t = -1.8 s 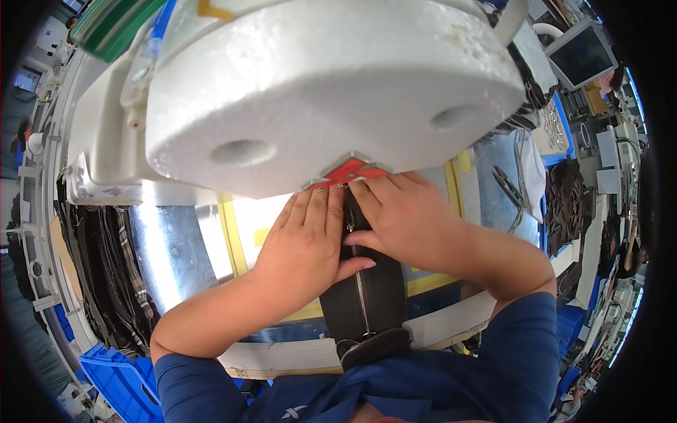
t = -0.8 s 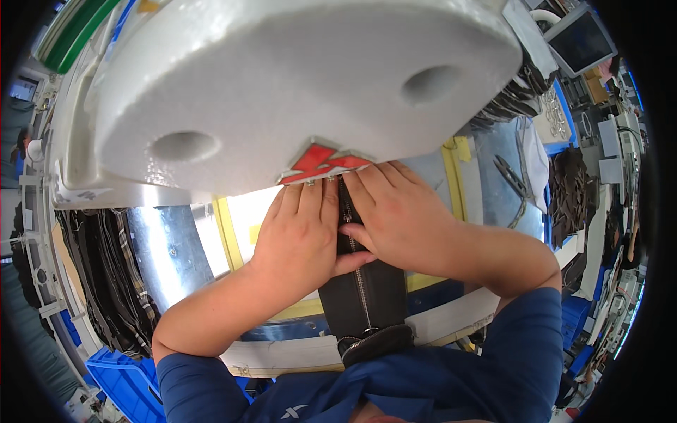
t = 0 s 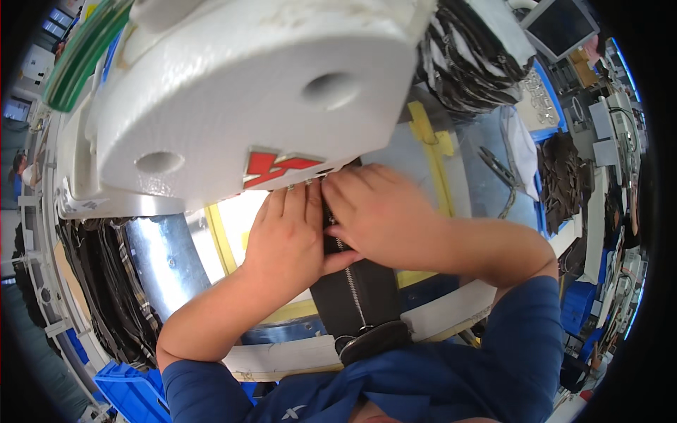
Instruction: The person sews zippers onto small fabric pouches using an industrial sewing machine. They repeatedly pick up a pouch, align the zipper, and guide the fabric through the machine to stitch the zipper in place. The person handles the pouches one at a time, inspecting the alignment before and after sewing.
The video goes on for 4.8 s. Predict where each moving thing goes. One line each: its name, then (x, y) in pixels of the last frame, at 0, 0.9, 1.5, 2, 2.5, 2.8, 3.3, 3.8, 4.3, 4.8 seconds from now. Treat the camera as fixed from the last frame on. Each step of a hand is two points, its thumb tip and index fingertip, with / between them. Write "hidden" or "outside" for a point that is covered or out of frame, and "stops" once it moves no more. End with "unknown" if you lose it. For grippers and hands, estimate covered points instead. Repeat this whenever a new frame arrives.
dark fabric zipper panel: (351, 279) (344, 255) (358, 270) stops
small brown pouch with white lining: (481, 26) (509, 49) (329, 271) (333, 266) (351, 268) (345, 267) (335, 219) (328, 213) (324, 211) (333, 208)
left hand: (347, 253)/(313, 179) (322, 241)/(305, 197) (307, 258)/(296, 205) (308, 235)/(303, 221) (311, 236)/(308, 229) (312, 229)/(306, 223) (295, 176)/(285, 162) (284, 174)/(283, 162) stops
right hand: (336, 236)/(337, 195) (542, 84)/(543, 74) (370, 230)/(371, 218) (341, 230)/(338, 215) (340, 229)/(341, 220) (343, 227)/(343, 218) (333, 162)/(344, 162) (333, 151)/(343, 150) (338, 154)/(344, 149) (343, 151)/(354, 147)

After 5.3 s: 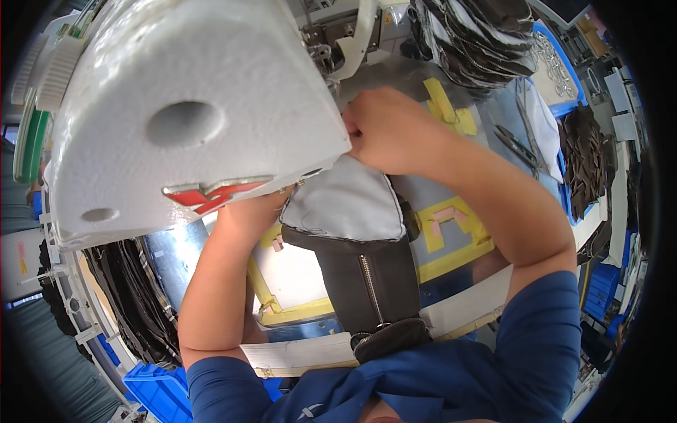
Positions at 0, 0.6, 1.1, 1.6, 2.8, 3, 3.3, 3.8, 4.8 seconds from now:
dark fabric zipper panel: (365, 266) (365, 266) (365, 266) (365, 266) (373, 277) (371, 270) (371, 265) (371, 266) (379, 263)
small brown pouch with white lining: (344, 203) (342, 202) (345, 204) (353, 207) (346, 200) (342, 197) (338, 195) (343, 190) (361, 187)
left hand: (288, 180)/(284, 168) (290, 176)/(286, 165) (275, 193)/(286, 174) (335, 281)/(311, 236) (354, 265)/(334, 219) (352, 266)/(334, 217) (348, 268)/(331, 221) (348, 266)/(338, 214) (362, 238)/(354, 209)
right hand: (348, 143)/(360, 137) (349, 143)/(360, 137) (349, 140)/(360, 136) (360, 135)/(364, 137) (351, 150)/(336, 131) (342, 147)/(333, 129) (342, 145)/(350, 139) (349, 141)/(356, 135) (372, 137)/(381, 133)

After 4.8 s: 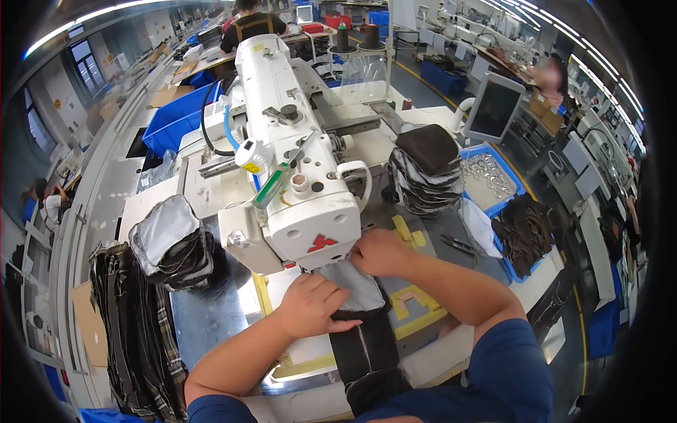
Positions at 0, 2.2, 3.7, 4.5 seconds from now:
plaid and dark fabric zipper panel: hidden hidden (297, 351) (356, 308)
left hand: (349, 317)/(344, 294) (310, 320)/(305, 308) (259, 352)/(256, 358) (354, 312)/(356, 299)
right hand: (356, 254)/(362, 252) (492, 270)/(493, 264) (385, 347)/(381, 319) (362, 292)/(354, 258)

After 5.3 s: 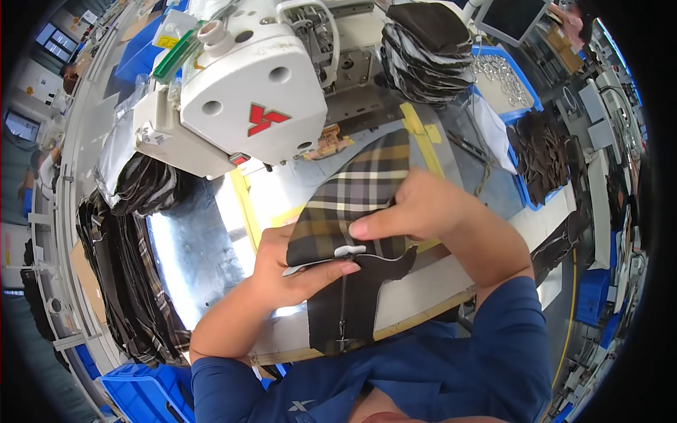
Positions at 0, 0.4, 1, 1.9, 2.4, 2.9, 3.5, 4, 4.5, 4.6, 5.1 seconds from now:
plaid and dark fabric zipper panel: (349, 254) (345, 266) (341, 258) (330, 265) (336, 290) (336, 290) (332, 287) (330, 282) (335, 285) (336, 285) (342, 276)
left hand: (351, 268)/(351, 249) (344, 269)/(343, 254) (326, 281)/(344, 276) (315, 272)/(318, 277) (329, 301)/(338, 309) (326, 305)/(334, 307) (319, 324)/(306, 299) (315, 306)/(319, 297) (319, 309)/(319, 304) (321, 304)/(321, 303) (336, 310)/(336, 282)
right hand: (350, 234)/(336, 203) (346, 260)/(332, 219) (341, 262)/(323, 216) (360, 255)/(331, 199) (365, 284)/(361, 271) (364, 288)/(358, 278) (369, 293)/(357, 278) (368, 301)/(362, 294) (368, 306)/(363, 298) (369, 306)/(363, 297) (364, 288)/(362, 281)

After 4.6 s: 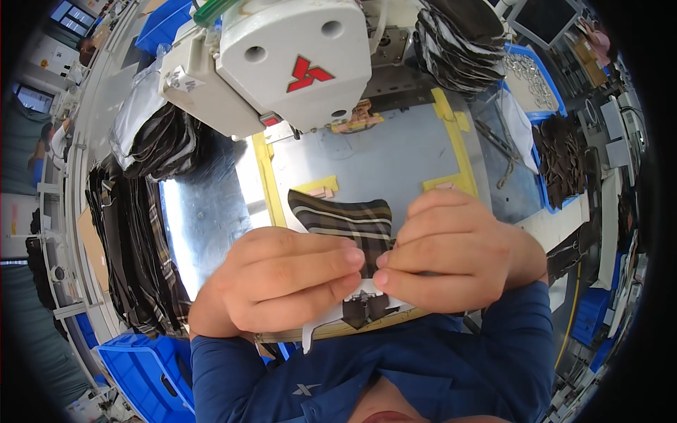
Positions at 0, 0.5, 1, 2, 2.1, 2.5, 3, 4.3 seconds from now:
plaid and dark fabric zipper panel: (362, 259) (369, 251) (361, 261) (386, 218) (384, 215) (387, 209) (386, 214) (384, 214)
left hand: (343, 280)/(345, 277) (358, 287)/(361, 257) (356, 217)/(348, 199) (382, 215)/(362, 149) (382, 216)/(362, 150) (382, 218)/(363, 154) (382, 219)/(364, 156) (376, 200)/(364, 150)
right hand: (393, 286)/(390, 274) (390, 265)/(390, 257) (372, 211)/(371, 198) (375, 136)/(392, 135) (378, 135)/(396, 136) (380, 137)/(389, 122) (375, 174)/(373, 153) (540, 137)/(544, 134)

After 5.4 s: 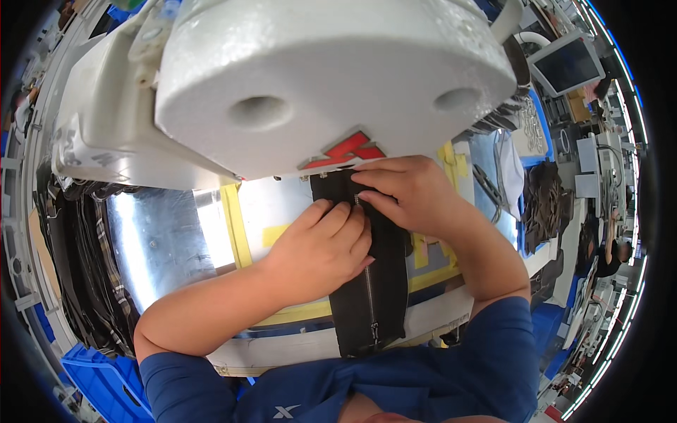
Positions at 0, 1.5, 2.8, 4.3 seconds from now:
plaid and dark fabric zipper panel: (369, 266) (347, 268) (341, 269) (367, 259)
metal thread snips: (487, 186) (487, 186) (487, 186) (485, 168)
left hand: (360, 260)/(364, 226) (341, 239)/(324, 184) (339, 240)/(318, 184) (359, 245)/(356, 198)
right hand: (368, 198)/(360, 181) (351, 195)/(342, 178) (346, 204)/(337, 184) (483, 168)/(479, 156)

